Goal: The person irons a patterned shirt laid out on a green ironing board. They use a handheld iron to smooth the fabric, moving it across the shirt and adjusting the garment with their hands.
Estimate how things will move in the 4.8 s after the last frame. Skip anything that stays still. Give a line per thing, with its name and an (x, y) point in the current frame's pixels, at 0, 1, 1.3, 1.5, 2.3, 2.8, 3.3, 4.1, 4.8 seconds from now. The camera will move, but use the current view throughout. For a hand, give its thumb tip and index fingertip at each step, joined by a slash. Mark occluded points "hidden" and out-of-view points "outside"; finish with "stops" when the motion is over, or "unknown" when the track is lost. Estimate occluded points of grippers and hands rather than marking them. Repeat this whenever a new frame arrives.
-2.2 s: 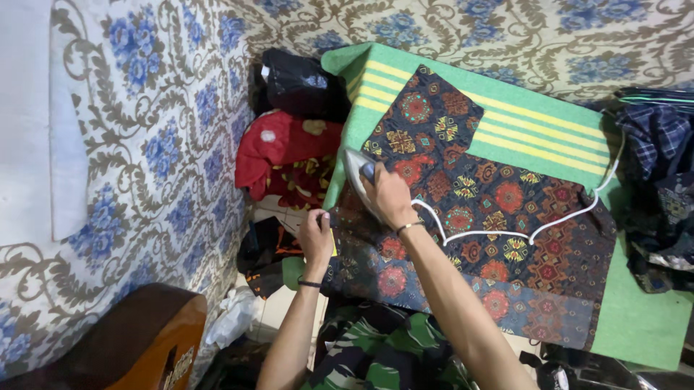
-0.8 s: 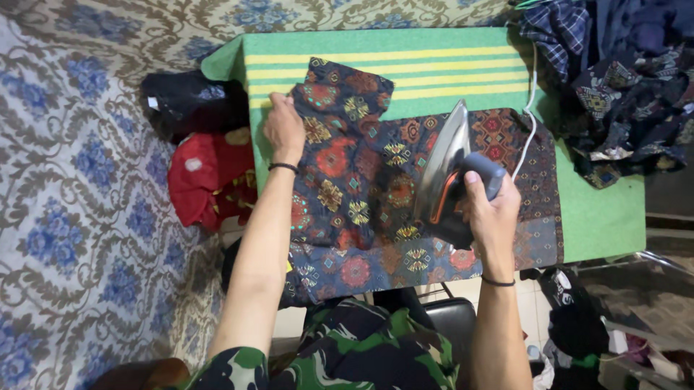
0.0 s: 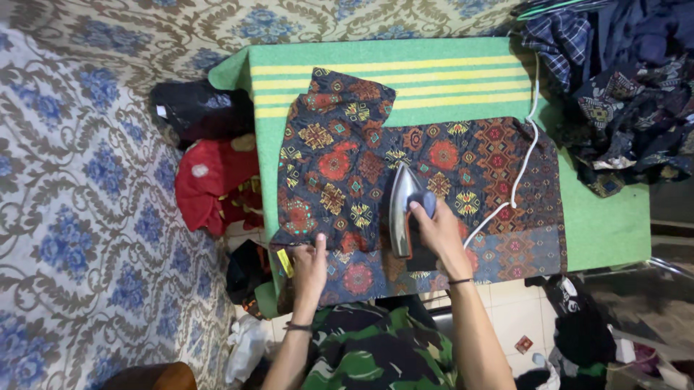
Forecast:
silver and blue clothes iron: (409, 207) (384, 196) (386, 195) (386, 190) (389, 191) (381, 185) (381, 161) (383, 189) (368, 200)
dark batik shirt with red and yellow motifs: (412, 190) (419, 194) (416, 185) (412, 184) (419, 179) (418, 176) (417, 179) (417, 179) (410, 181)
left hand: (323, 236)/(322, 254) (311, 188)/(303, 185) (397, 130)/(394, 117) (392, 127)/(388, 118) (380, 120)/(382, 110) (366, 105)/(370, 91) (350, 177)/(352, 151) (302, 194)/(279, 170) (308, 227)/(281, 230)
right hand: (413, 205)/(418, 209) (384, 193)/(398, 194) (387, 195)/(401, 193) (388, 194)/(403, 191) (386, 190)/(402, 192) (381, 183)/(398, 182) (383, 158)/(397, 163) (385, 192)/(399, 187) (372, 204)/(385, 196)

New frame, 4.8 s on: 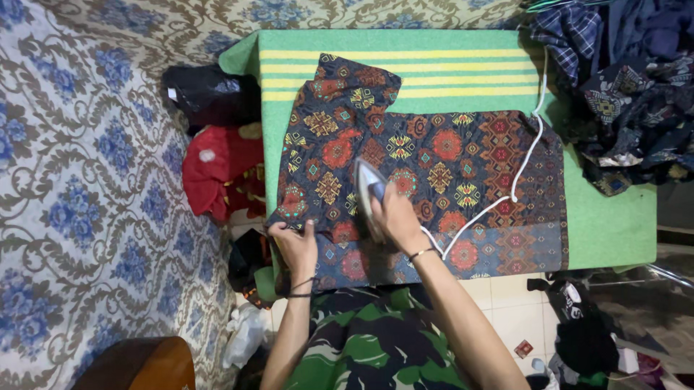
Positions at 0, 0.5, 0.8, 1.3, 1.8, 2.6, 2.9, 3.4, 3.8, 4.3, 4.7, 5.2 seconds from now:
silver and blue clothes iron: (371, 195) (364, 198) (353, 216) (377, 210) (392, 193) (387, 195) (394, 184) (404, 175) (409, 170) (419, 198) (413, 167) (432, 193)
dark batik shirt with red and yellow motifs: (414, 179) (415, 182) (413, 183) (413, 184) (428, 180) stops
left hand: (311, 220)/(284, 221) (303, 226)/(280, 226) (300, 227)/(278, 225) (298, 229)/(275, 226) (397, 195)/(387, 197) (398, 196)/(387, 197) (403, 185)/(390, 184) (413, 174)/(393, 164) (418, 168)/(398, 158) (428, 200)/(409, 188) (420, 171)/(405, 160) (444, 193)/(425, 179)
right hand: (374, 199)/(388, 191) (366, 207)/(377, 197) (362, 225)/(369, 209) (380, 210)/(396, 205) (390, 193)/(386, 194) (477, 144)/(492, 120) (481, 140)/(499, 114) (479, 141)/(497, 114) (480, 143)/(497, 117) (478, 143)/(495, 117) (488, 147)/(505, 122) (492, 145)/(514, 119)

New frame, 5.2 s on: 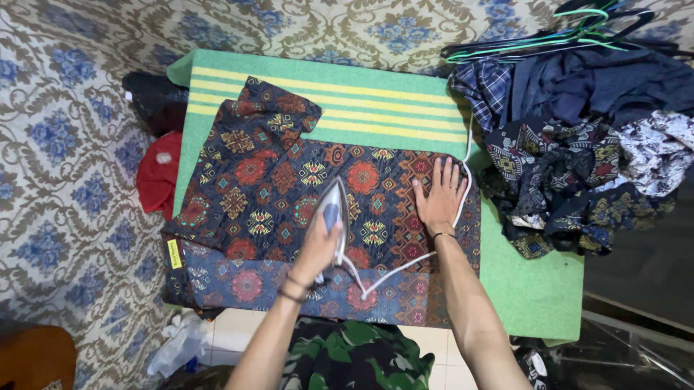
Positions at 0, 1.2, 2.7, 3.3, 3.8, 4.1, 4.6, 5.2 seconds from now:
silver and blue clothes iron: (332, 220) (343, 226) (348, 169) (367, 208) (383, 211) (392, 202) (392, 204) (393, 172)
left hand: (340, 221)/(330, 205) (353, 231)/(342, 225) (359, 167)/(347, 151) (380, 211)/(367, 209) (399, 216)/(383, 213) (407, 202)/(391, 196) (409, 205)/(392, 200) (408, 168)/(390, 150)
right hand: (415, 182)/(441, 159) (415, 182)/(440, 159) (418, 181)/(442, 158) (424, 188)/(447, 161) (430, 187)/(457, 161) (431, 188)/(458, 160) (442, 184)/(455, 159) (444, 185)/(453, 161)

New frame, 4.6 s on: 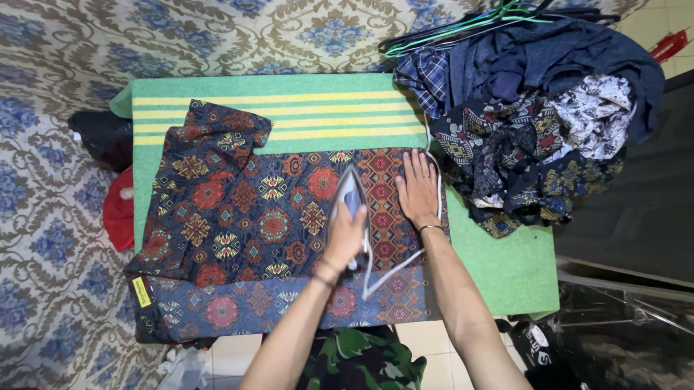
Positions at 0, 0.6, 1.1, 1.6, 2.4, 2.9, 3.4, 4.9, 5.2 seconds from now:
silver and blue clothes iron: (349, 207) (344, 175) (348, 246) (349, 178) (353, 218) (339, 200) (301, 198) (355, 225) (355, 226)
left hand: (365, 206)/(350, 203) (357, 169)/(338, 154) (363, 250)/(351, 251) (365, 173)/(346, 162) (366, 220)/(352, 219) (351, 199)/(336, 191) (308, 193)/(296, 195) (370, 226)/(357, 230) (370, 229)/(357, 230)
right hand: (398, 179)/(407, 153) (401, 180)/(406, 154) (399, 181)/(405, 154) (400, 181)/(406, 154) (403, 180)/(406, 153) (405, 180)/(408, 153) (403, 180)/(406, 153) (402, 180)/(409, 153) (412, 181)/(428, 160)

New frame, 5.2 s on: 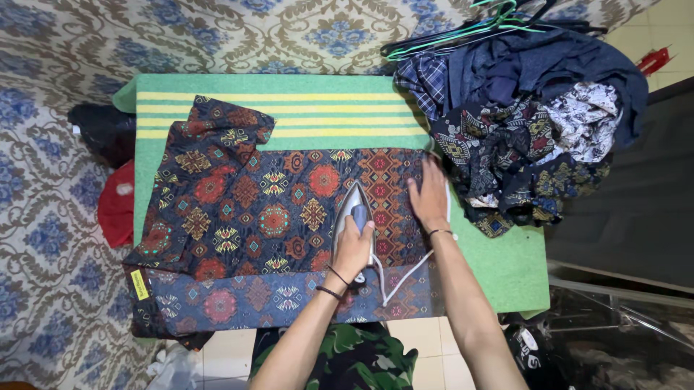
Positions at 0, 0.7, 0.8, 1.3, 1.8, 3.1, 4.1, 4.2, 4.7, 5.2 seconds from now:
silver and blue clothes iron: (356, 221) (377, 188) (385, 177) (397, 212) (411, 177) (420, 221) (432, 213) (434, 206) (409, 223) (331, 183)
left hand: (371, 223)/(357, 225) (393, 189)/(379, 192) (402, 176)/(387, 179) (415, 214)/(400, 215) (432, 178)/(417, 182) (346, 243)/(337, 215) (345, 247)/(336, 219) unknown
right hand: (411, 179)/(427, 159) (442, 175)/(450, 159) (441, 175)/(448, 158) (442, 181)/(449, 168) (450, 176)/(445, 173) (424, 223)/(437, 221) (440, 204)/(456, 204) (444, 193)/(458, 193) (414, 218)/(430, 215) (332, 181)/(346, 177)

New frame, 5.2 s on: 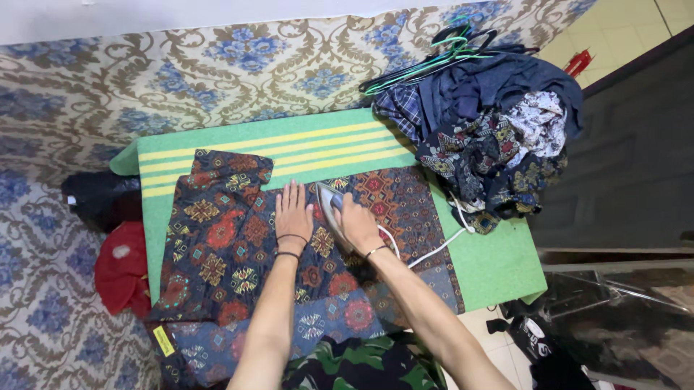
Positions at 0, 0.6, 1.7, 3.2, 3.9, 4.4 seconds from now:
silver and blue clothes iron: (335, 211) (392, 187) (412, 192) (405, 250) (428, 251) (447, 234)
left hand: (311, 205)/(300, 182) (312, 204)/(299, 181) (313, 205)/(301, 181) (347, 263)/(331, 238) stops
right hand: (335, 209)/(347, 203) (397, 179)/(410, 181) (417, 181)/(429, 184) (405, 258)/(418, 247) (428, 265)/(440, 249) (446, 235)/(458, 231)

